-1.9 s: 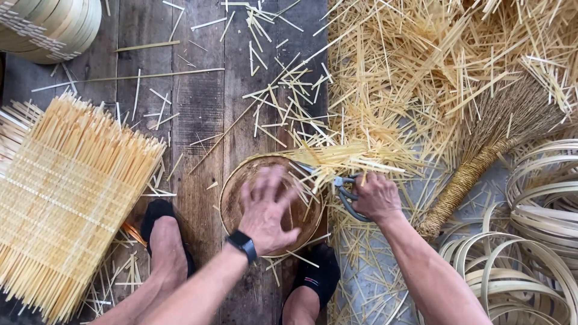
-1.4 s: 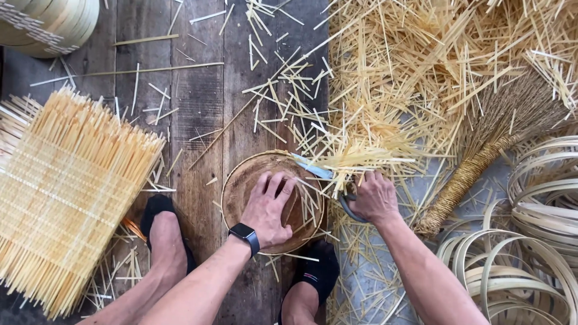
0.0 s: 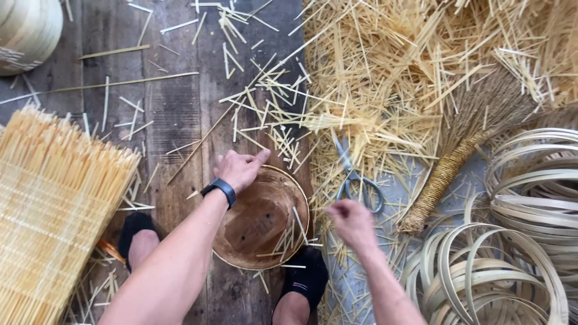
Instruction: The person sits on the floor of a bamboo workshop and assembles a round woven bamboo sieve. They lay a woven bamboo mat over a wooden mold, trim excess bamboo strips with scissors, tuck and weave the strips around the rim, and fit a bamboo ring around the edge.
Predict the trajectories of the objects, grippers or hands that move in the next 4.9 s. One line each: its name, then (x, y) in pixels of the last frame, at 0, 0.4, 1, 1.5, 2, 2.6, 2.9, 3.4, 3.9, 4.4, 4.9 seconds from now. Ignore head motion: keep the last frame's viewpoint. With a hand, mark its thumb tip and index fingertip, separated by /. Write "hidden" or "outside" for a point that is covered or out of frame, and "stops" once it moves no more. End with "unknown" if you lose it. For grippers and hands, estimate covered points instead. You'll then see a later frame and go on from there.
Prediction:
round wooden mold with handle: (260, 217) (260, 210) (257, 209) (262, 199) (262, 194) (249, 221) (254, 226) (329, 223) (272, 212) (246, 201) (249, 197)
round woven bamboo sieve: (260, 217) (261, 204) (240, 219) (244, 213) (240, 214) (86, 316) (162, 260) (173, 172) outside stops
woven bamboo mat: (47, 221) (47, 221) (47, 221) (47, 221) (47, 221) (47, 221) (47, 221) (47, 221) (47, 221) (14, 222) (106, 161)
left hand: (269, 154)/(260, 161) (286, 162)/(274, 162) (220, 186)/(213, 184) (230, 221)/(237, 221) (242, 232)/(248, 228) (204, 210)/(215, 201) (185, 210)/(208, 218) (205, 199)/(211, 193) (227, 189)/(234, 189) (97, 232)/(73, 220) (154, 224)/(155, 198)
right hand: (329, 211)/(336, 205) (306, 200)/(311, 204) (304, 217)/(306, 218) (300, 227)/(297, 229) (298, 224)/(297, 219) (249, 244)/(253, 200) (259, 252)/(267, 201) (336, 238)/(346, 201) (326, 210)/(301, 201) (288, 211)/(280, 204) (295, 185)/(285, 183)

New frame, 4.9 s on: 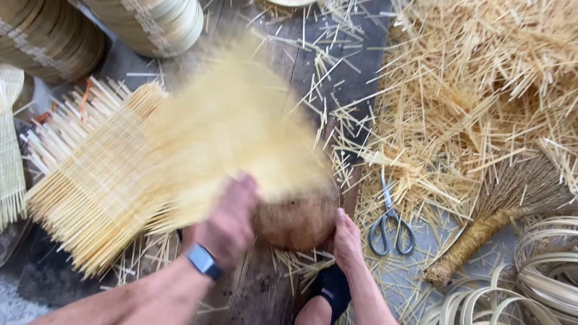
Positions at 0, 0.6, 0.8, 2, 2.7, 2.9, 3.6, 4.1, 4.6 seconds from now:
woven bamboo mat: (230, 144) (297, 201) (295, 198) (311, 200) stops
thin bamboo ring: hidden hidden hidden (532, 293) (337, 200) (327, 209) (311, 204) stops
left hand: (239, 203)/(247, 183) (284, 224)/(268, 187) (284, 223)/(266, 186) (313, 219)/(306, 189) (269, 165)/(277, 176) (270, 164)/(273, 177) (269, 185)/(270, 174) (267, 187)/(265, 181) (269, 188)/(266, 182)
right hand: (342, 213)/(331, 209) (353, 225)/(357, 215) (350, 228)/(372, 219) outside (414, 187)/(395, 197) (404, 192)/(392, 206) (357, 212)/(363, 207) (356, 203)/(363, 201) (356, 202)/(363, 200)

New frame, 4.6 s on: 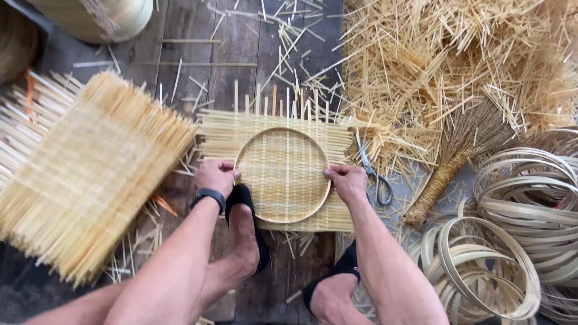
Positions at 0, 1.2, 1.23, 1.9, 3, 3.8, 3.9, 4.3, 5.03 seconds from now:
blue-grey metal scissors: (368, 170) (368, 170) (368, 170) (368, 170) (368, 170) (368, 170) (368, 170) (362, 174) (372, 201)
round wooden mold with handle: hidden hidden hidden hidden hidden (310, 108) (298, 145) (278, 154) (290, 165)
woven bamboo mat: (277, 170) (279, 149) (282, 159) (279, 171) (279, 170) (303, 113) (296, 142) (281, 151) (293, 163)
thin bamboo ring: (282, 175) (283, 160) (286, 170) (278, 179) (278, 179) (305, 114) (296, 146) (278, 155) (289, 165)
left hand: (236, 168)/(232, 162) (280, 120)/(285, 118) (281, 119)/(284, 117) (284, 126)/(274, 140) (264, 122)/(253, 137) (298, 139)/(286, 136) (292, 176)/(292, 174) (305, 154)/(266, 118) (289, 192)/(311, 146)
right hand: (325, 168)/(331, 164) (252, 206)/(259, 174) (252, 208)/(259, 174) (294, 132)/(294, 134) (314, 135)/(312, 147) (407, 160)/(411, 171) (387, 180)/(393, 187) (361, 205)/(380, 195) (356, 220)/(362, 219)

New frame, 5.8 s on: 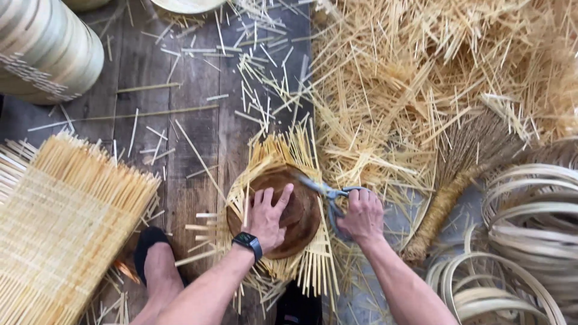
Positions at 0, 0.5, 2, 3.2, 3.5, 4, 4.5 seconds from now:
blue-grey metal scissors: (331, 193) (336, 197) (331, 190) (342, 196) (343, 193) (340, 193) (339, 195)
left hand: (278, 229)/(288, 182) (276, 235)/(292, 189) (291, 229)/(277, 177) (281, 236)/(312, 197) (309, 228)/(292, 182) (293, 242)/(304, 202) (281, 247)/(306, 206)
right hand: (339, 205)/(354, 201) (348, 203)/(359, 203) (347, 202)/(356, 193) (353, 210)/(367, 203) (352, 206)/(367, 198) (362, 207)/(368, 203) (359, 213)/(364, 198)

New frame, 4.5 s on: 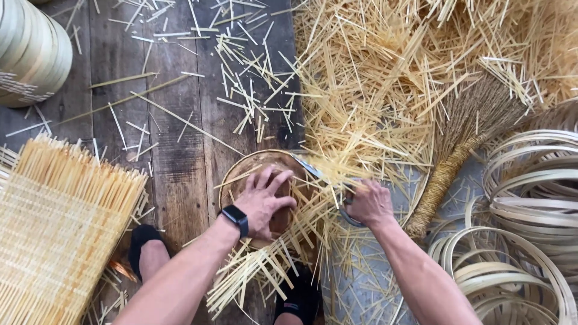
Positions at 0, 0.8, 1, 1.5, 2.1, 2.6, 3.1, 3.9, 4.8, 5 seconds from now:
blue-grey metal scissors: (332, 183) (331, 180) (344, 171) (366, 270) (377, 143) (348, 187) stops
round wooden mold with handle: (269, 199) (270, 199) (270, 202) (270, 202) (273, 206) (283, 222) (283, 222) (277, 209) (272, 224) (279, 227)
woven bamboo mat: (269, 199) (270, 199) (270, 202) (270, 202) (274, 205) (284, 220) (285, 220) (277, 211) (257, 231) (236, 227)
thin bamboo ring: (269, 199) (270, 199) (270, 202) (270, 202) (274, 205) (284, 220) (285, 220) (277, 211) (257, 231) (238, 227)
bunch of bamboo offcuts: hidden hidden (358, 147) (358, 147) (407, 66) (371, 86) stops
left hand: (274, 241)/(298, 198) (283, 236)/(285, 188) (263, 285)/(258, 249) (360, 70)/(342, 33) (266, 150)/(260, 153) (310, 174)/(301, 176) (251, 188)/(247, 191) (247, 222)/(250, 222) (233, 208)/(239, 196) (196, 207)/(213, 212)
right hand: (354, 200)/(358, 185) (347, 200)/(352, 183) (355, 192)/(363, 192) (380, 287)/(390, 280) (362, 156)/(381, 166) (324, 196)/(326, 198) (329, 228)/(327, 228) (313, 234)/(309, 233) (259, 246)/(301, 202) (285, 253)/(304, 203)

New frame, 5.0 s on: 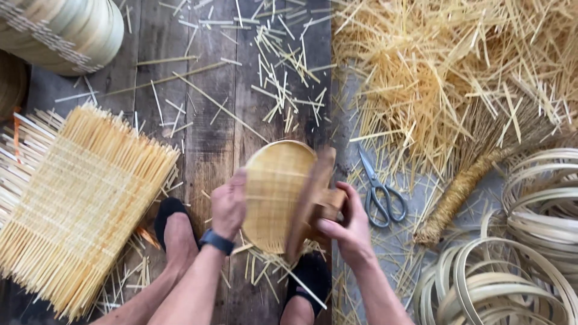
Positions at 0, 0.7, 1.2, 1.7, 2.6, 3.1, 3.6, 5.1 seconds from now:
round wooden mold with handle: (314, 204) (374, 204) (337, 216) (282, 189) hidden hidden hidden hidden
woven bamboo mat: (278, 196) (245, 160) outside outside outside hidden hidden hidden
thin bamboo ring: (280, 196) (245, 160) outside outside outside hidden hidden hidden
woven bamboo mat: (81, 208) (81, 208) (81, 208) (81, 208) (261, 190) (274, 182) (274, 179) (264, 196)
left hand: (238, 175)/(250, 183) (236, 202)/(240, 205) (300, 174)/(306, 189) (170, 196)/(153, 170) (256, 233)/(275, 216) (258, 200)/(230, 173) (266, 208)/(253, 176) (255, 136)/(275, 149)
right hand: (322, 226)/(340, 185) (393, 228)/(393, 187) (371, 227)/(352, 210) (315, 208)/(311, 200) (364, 203)/(344, 198) (341, 207)/(361, 191) (312, 205)/(327, 187) (456, 169)/(432, 177)

